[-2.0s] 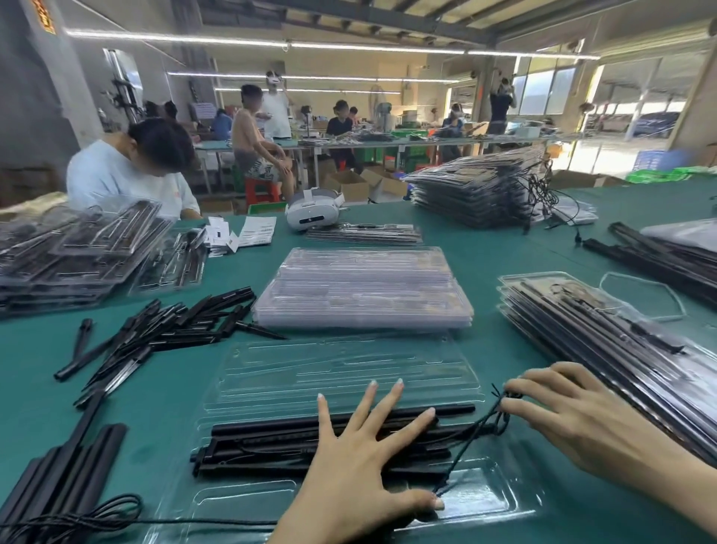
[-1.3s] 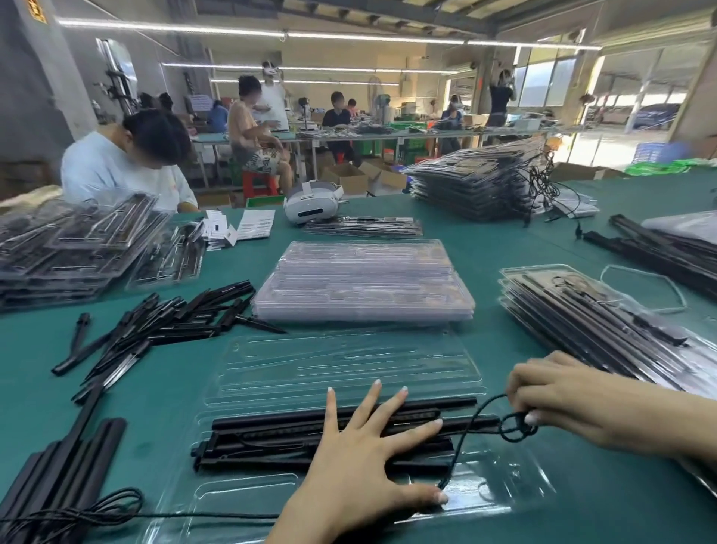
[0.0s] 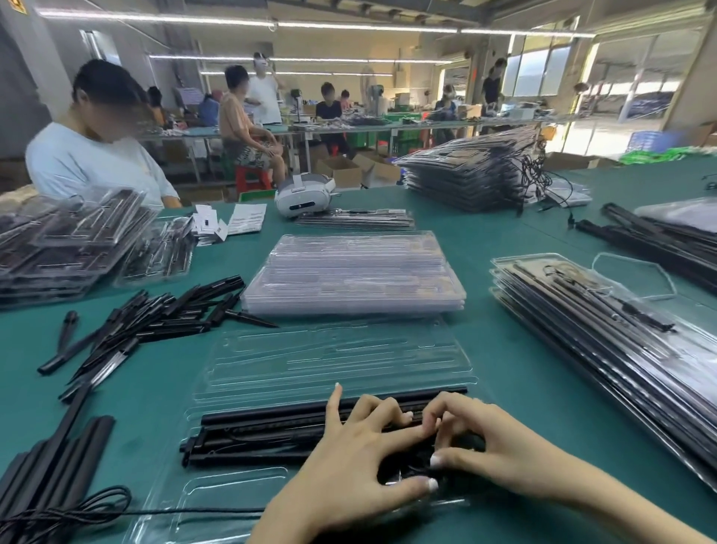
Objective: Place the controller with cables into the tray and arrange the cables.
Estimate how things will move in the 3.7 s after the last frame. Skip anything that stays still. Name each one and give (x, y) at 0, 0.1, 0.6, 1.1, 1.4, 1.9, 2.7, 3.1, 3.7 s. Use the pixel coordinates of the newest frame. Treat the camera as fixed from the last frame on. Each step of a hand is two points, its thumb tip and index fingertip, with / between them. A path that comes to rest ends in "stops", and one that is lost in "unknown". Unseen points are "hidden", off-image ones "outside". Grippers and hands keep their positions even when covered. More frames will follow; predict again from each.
black cable with controller: (417, 467) (417, 467) (446, 461) (461, 474) (458, 474) (466, 474) (467, 475) (467, 475) (473, 479)
left hand: (440, 477)/(444, 410) (439, 474)/(444, 411) (446, 475)/(446, 407) (443, 481)/(443, 407) (442, 471)/(441, 404) (459, 461)/(444, 397) (457, 477)/(480, 438) (441, 502)/(453, 478) (470, 454)/(470, 404)
right hand: (424, 457)/(426, 431) (427, 459)/(427, 431) (445, 483)/(480, 470) (480, 478)/(465, 442) (486, 506)/(457, 455) (500, 466)/(460, 448) (493, 481)/(472, 460) (476, 489)/(479, 476) (513, 517)/(475, 467)

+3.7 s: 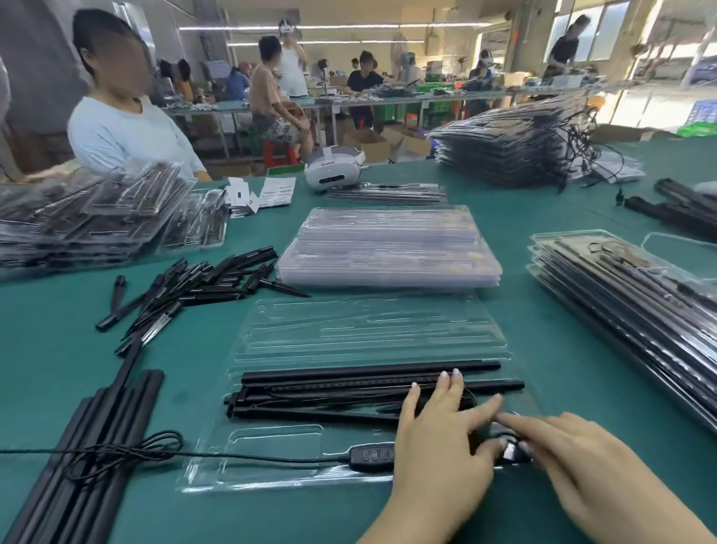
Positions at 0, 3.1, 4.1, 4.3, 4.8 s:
black cable with controller: (506, 449) (394, 476) stops
clear plastic clamshell tray with black strips: (370, 379) (376, 433) (387, 427) (382, 432) (365, 437)
left hand: (503, 426)/(505, 378) (382, 451)/(407, 404) (363, 406)/(374, 354) (423, 362)/(428, 324) (484, 444)/(481, 373)
right hand: (544, 488)/(508, 438) (464, 426)/(442, 370) (381, 425)/(377, 352) (396, 412)/(376, 354) (562, 454)/(571, 425)

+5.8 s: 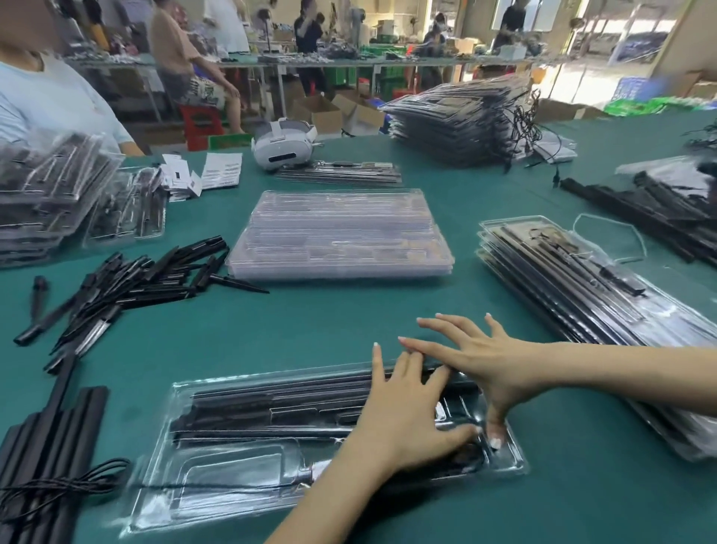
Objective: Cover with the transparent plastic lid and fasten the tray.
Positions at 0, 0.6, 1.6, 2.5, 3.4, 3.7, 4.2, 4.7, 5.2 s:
clear plastic clamshell tray with black strips: (330, 437) (347, 432) (344, 426) (348, 425) (350, 427) (349, 426) (351, 426) (358, 426) (345, 440)
left hand: (471, 424)/(451, 357) (295, 382)/(296, 341) (341, 435)/(320, 357) (347, 438)/(333, 358) (354, 454)/(330, 363) (349, 434)/(337, 357) (354, 451)/(334, 358) (317, 411)/(306, 341) (119, 494)/(124, 500)
right hand: (492, 449)/(403, 336) (336, 426)/(332, 323) (328, 454)/(350, 340) (342, 443)/(345, 347) (349, 446)/(341, 339) (333, 449)/(337, 352) (352, 444)/(340, 356) (326, 457)/(336, 352) (146, 475)/(169, 357)

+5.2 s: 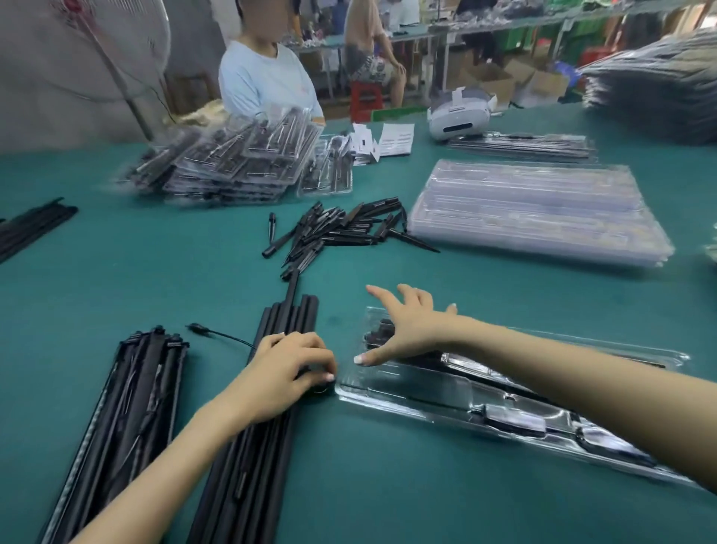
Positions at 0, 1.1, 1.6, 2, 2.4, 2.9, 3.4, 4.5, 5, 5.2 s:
black cable with controller: (513, 421) (513, 421) (513, 421) (513, 421) (521, 426) (445, 464) stops
clear plastic clamshell tray with black strips: (515, 395) (506, 394) (508, 391) (509, 396) (505, 391) (462, 414) (461, 411) (459, 419) (458, 415) (459, 410)
left hand: (333, 371)/(336, 376) (374, 372)/(346, 351) (369, 378)/(350, 357) (355, 399)/(351, 364) (358, 382)/(359, 368) (374, 341)/(365, 372) (382, 338)/(378, 345) (379, 354)/(366, 351) (380, 352)/(375, 351) (383, 346)/(376, 349)
right hand: (353, 364)/(367, 285) (363, 379)/(305, 305) (360, 376)/(313, 321) (352, 387)/(311, 329) (354, 345)/(350, 337) (390, 322)/(400, 330) (383, 340)/(393, 343) (396, 351)/(392, 346) (378, 348)/(385, 348) (384, 346)/(396, 347)

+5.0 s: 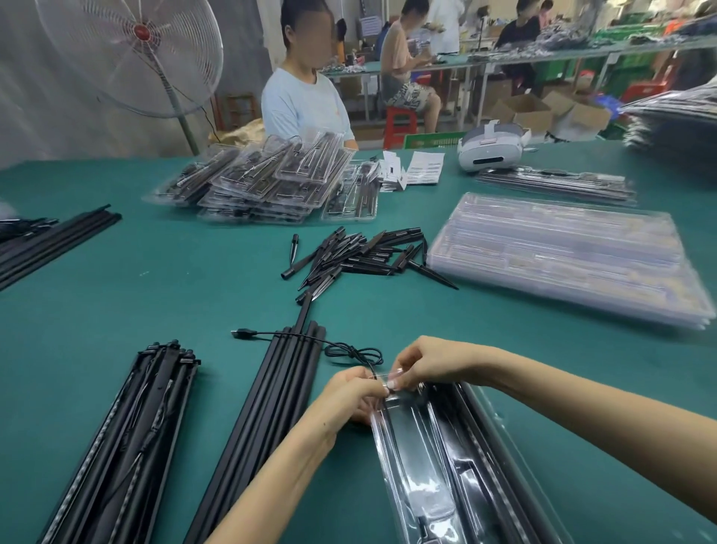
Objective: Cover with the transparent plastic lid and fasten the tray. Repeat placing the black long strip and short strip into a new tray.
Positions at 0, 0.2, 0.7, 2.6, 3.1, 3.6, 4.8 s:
black cable with controller: (439, 532) (439, 532) (439, 532) hidden hidden outside hidden
clear plastic clamshell tray with black strips: (462, 471) (463, 464) (465, 463) hidden hidden hidden outside

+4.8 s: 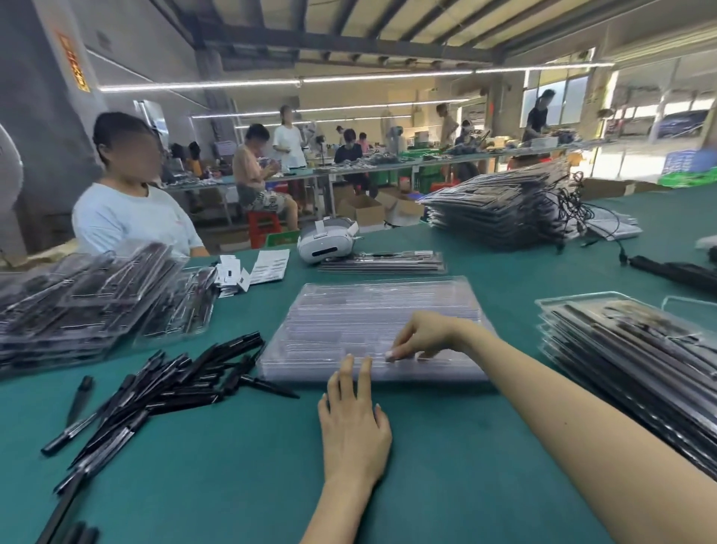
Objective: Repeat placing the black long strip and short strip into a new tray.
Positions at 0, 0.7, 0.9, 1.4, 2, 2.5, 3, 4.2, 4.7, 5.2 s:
clear plastic clamshell tray: (379, 320) (375, 302) (370, 262) (386, 310) (394, 257) (387, 246) (386, 176) outside stops
long black strip: hidden hidden hidden hidden hidden hidden hidden outside (380, 522) outside
left hand: (375, 397)/(364, 348) (371, 398)/(362, 348) (385, 416)/(373, 362) (381, 381)/(375, 335) (382, 384)/(368, 336) (381, 382)/(367, 336) (343, 359)/(340, 323) (103, 477)/(103, 515) outside/(222, 534) outside
right hand: (384, 358)/(388, 361) (392, 268)/(397, 276) (367, 229)/(380, 235) (399, 299)/(398, 307) (395, 247)/(396, 247) (400, 239)/(405, 241) (370, 221)/(365, 208) outside outside/(487, 534) (504, 535)/outside

